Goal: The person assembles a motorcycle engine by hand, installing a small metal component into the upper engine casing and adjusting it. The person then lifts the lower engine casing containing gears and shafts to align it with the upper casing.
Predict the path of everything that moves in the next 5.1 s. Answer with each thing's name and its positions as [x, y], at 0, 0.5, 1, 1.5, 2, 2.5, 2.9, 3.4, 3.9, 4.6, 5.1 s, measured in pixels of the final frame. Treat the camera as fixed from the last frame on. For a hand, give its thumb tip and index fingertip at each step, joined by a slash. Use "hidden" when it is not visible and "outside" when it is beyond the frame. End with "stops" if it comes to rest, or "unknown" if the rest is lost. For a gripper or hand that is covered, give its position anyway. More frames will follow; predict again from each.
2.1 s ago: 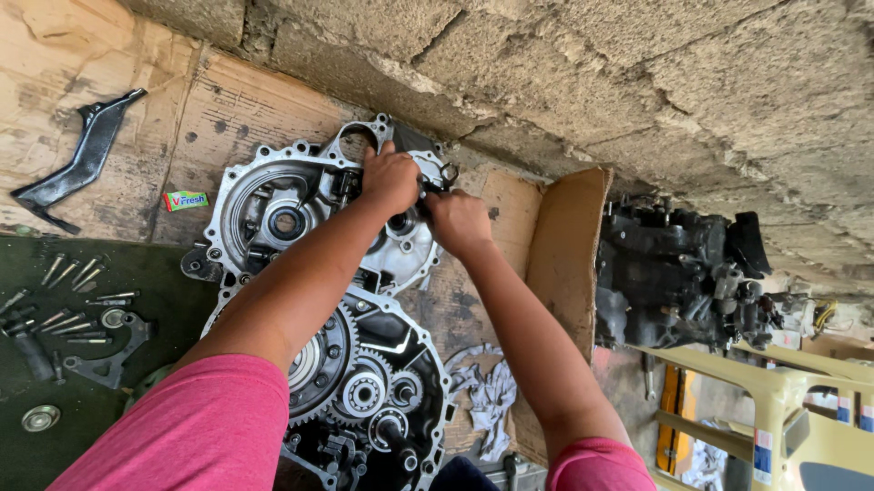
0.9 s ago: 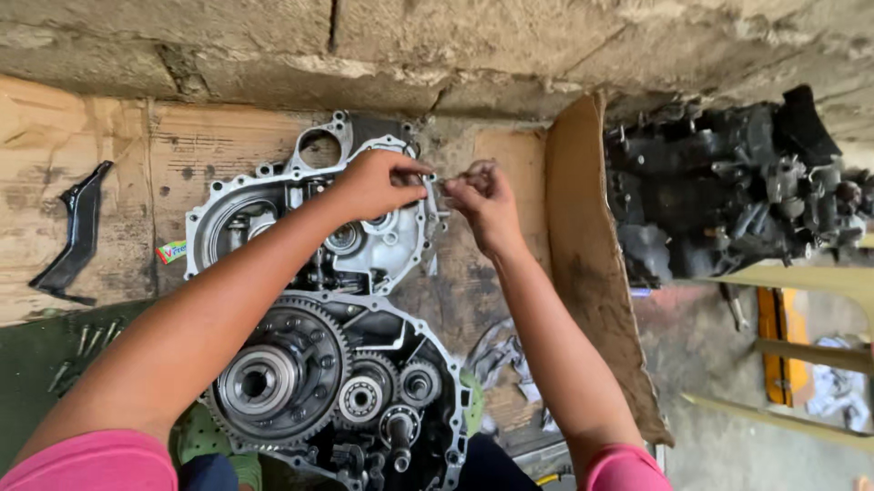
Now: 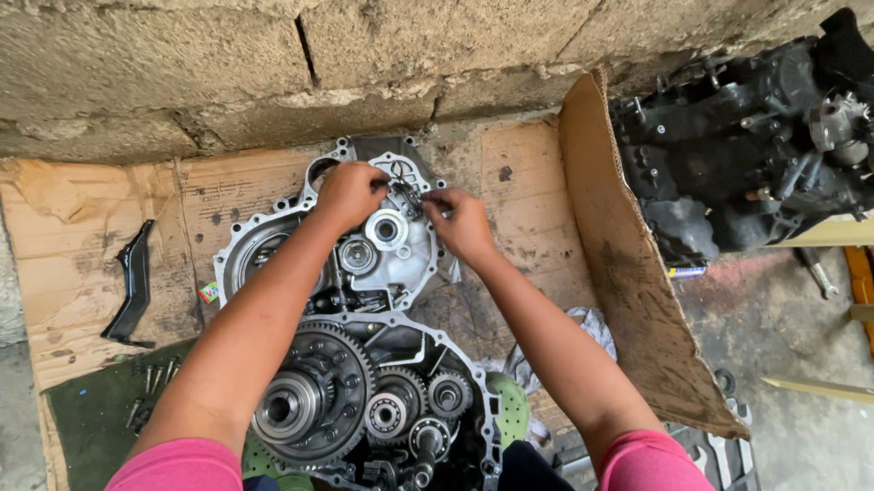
left hand: [386, 190]/[386, 180] [390, 194]/[389, 184] [388, 194]/[388, 182] [391, 198]/[382, 188] [390, 202]/[379, 195] [392, 201]/[380, 192] [393, 204]/[379, 193] [395, 202]/[380, 198] [393, 204]/[385, 196] [395, 207]/[385, 190] [397, 204]/[384, 197]

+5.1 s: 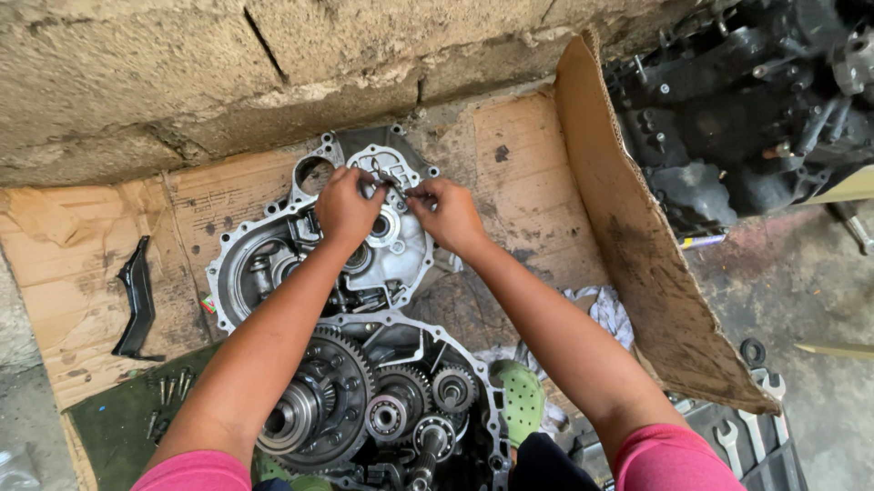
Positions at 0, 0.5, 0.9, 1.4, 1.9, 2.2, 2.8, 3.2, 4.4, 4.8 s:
left hand: [384, 191]/[370, 185] [382, 185]/[373, 180] [382, 188]/[370, 188] [384, 189]/[375, 181] [385, 194]/[368, 182] [383, 193]/[370, 180] [400, 212]/[389, 201] [400, 212]/[387, 203] [402, 214]/[393, 205] [400, 212]/[396, 203]

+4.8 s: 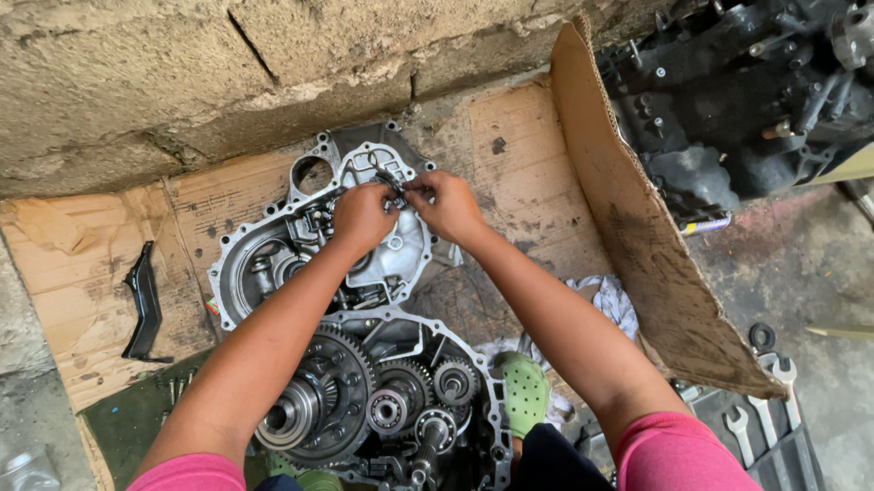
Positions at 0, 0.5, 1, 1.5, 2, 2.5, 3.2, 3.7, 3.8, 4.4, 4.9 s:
left hand: [396, 206]/[393, 198] [398, 206]/[385, 203] [399, 205]/[390, 200] [400, 209]/[390, 198] [400, 200]/[398, 197] [401, 202]/[394, 199] [394, 209]/[393, 196] [396, 210]/[394, 199] [396, 211]/[393, 201] [385, 226]/[398, 197] [384, 231]/[399, 198]
right hand: [409, 196]/[409, 187] [409, 197]/[409, 187] [409, 196]/[409, 187] [409, 194]/[411, 186] [395, 179]/[391, 179] [452, 182]/[444, 199] [424, 156]/[410, 155] [413, 185]/[396, 162] [414, 198]/[394, 165] [421, 203]/[429, 198] [430, 210]/[435, 200]

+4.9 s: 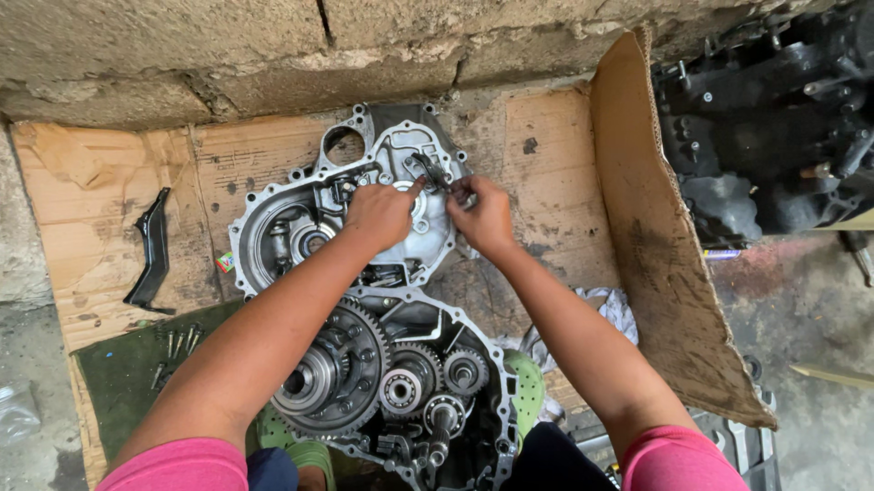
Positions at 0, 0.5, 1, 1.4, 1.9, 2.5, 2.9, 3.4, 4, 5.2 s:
left hand: [401, 212]/[421, 181] [403, 214]/[421, 181] [401, 214]/[424, 181] [408, 211]/[430, 181] [422, 205]/[437, 184] [409, 213]/[430, 186] [398, 219]/[423, 185] [401, 215]/[422, 185] [401, 215]/[418, 194] [403, 185]/[394, 177]
right hand: [451, 197]/[457, 188] [448, 213]/[460, 186] [450, 156]/[441, 143] [419, 122]/[425, 120] [399, 97]/[418, 119] [462, 173]/[458, 176] [434, 188]/[445, 182] [437, 184]/[449, 178] [433, 186]/[445, 184] [434, 168]/[428, 160]

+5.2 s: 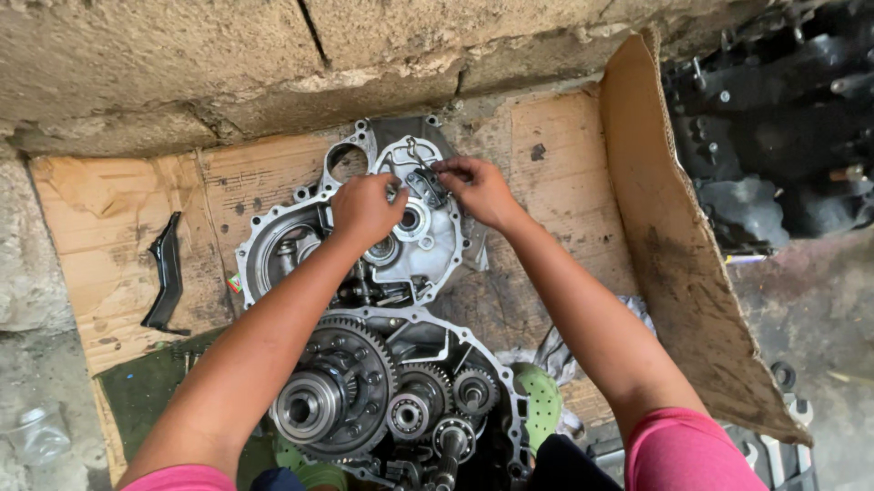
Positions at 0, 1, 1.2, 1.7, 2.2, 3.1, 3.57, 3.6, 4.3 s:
left hand: [409, 196]/[399, 187] [412, 182]/[398, 180] [411, 180]/[398, 177] [411, 179]/[405, 170] [412, 183]/[398, 172] stops

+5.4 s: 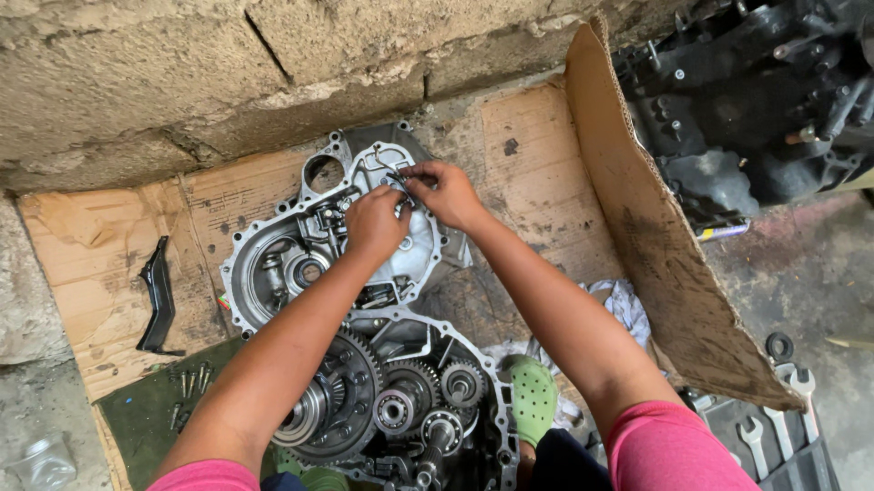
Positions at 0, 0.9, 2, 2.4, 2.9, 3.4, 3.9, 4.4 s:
right hand: [405, 181]/[401, 171] [407, 181]/[403, 171] [407, 184]/[405, 173] [407, 184]/[404, 173] [400, 182]/[413, 186] stops

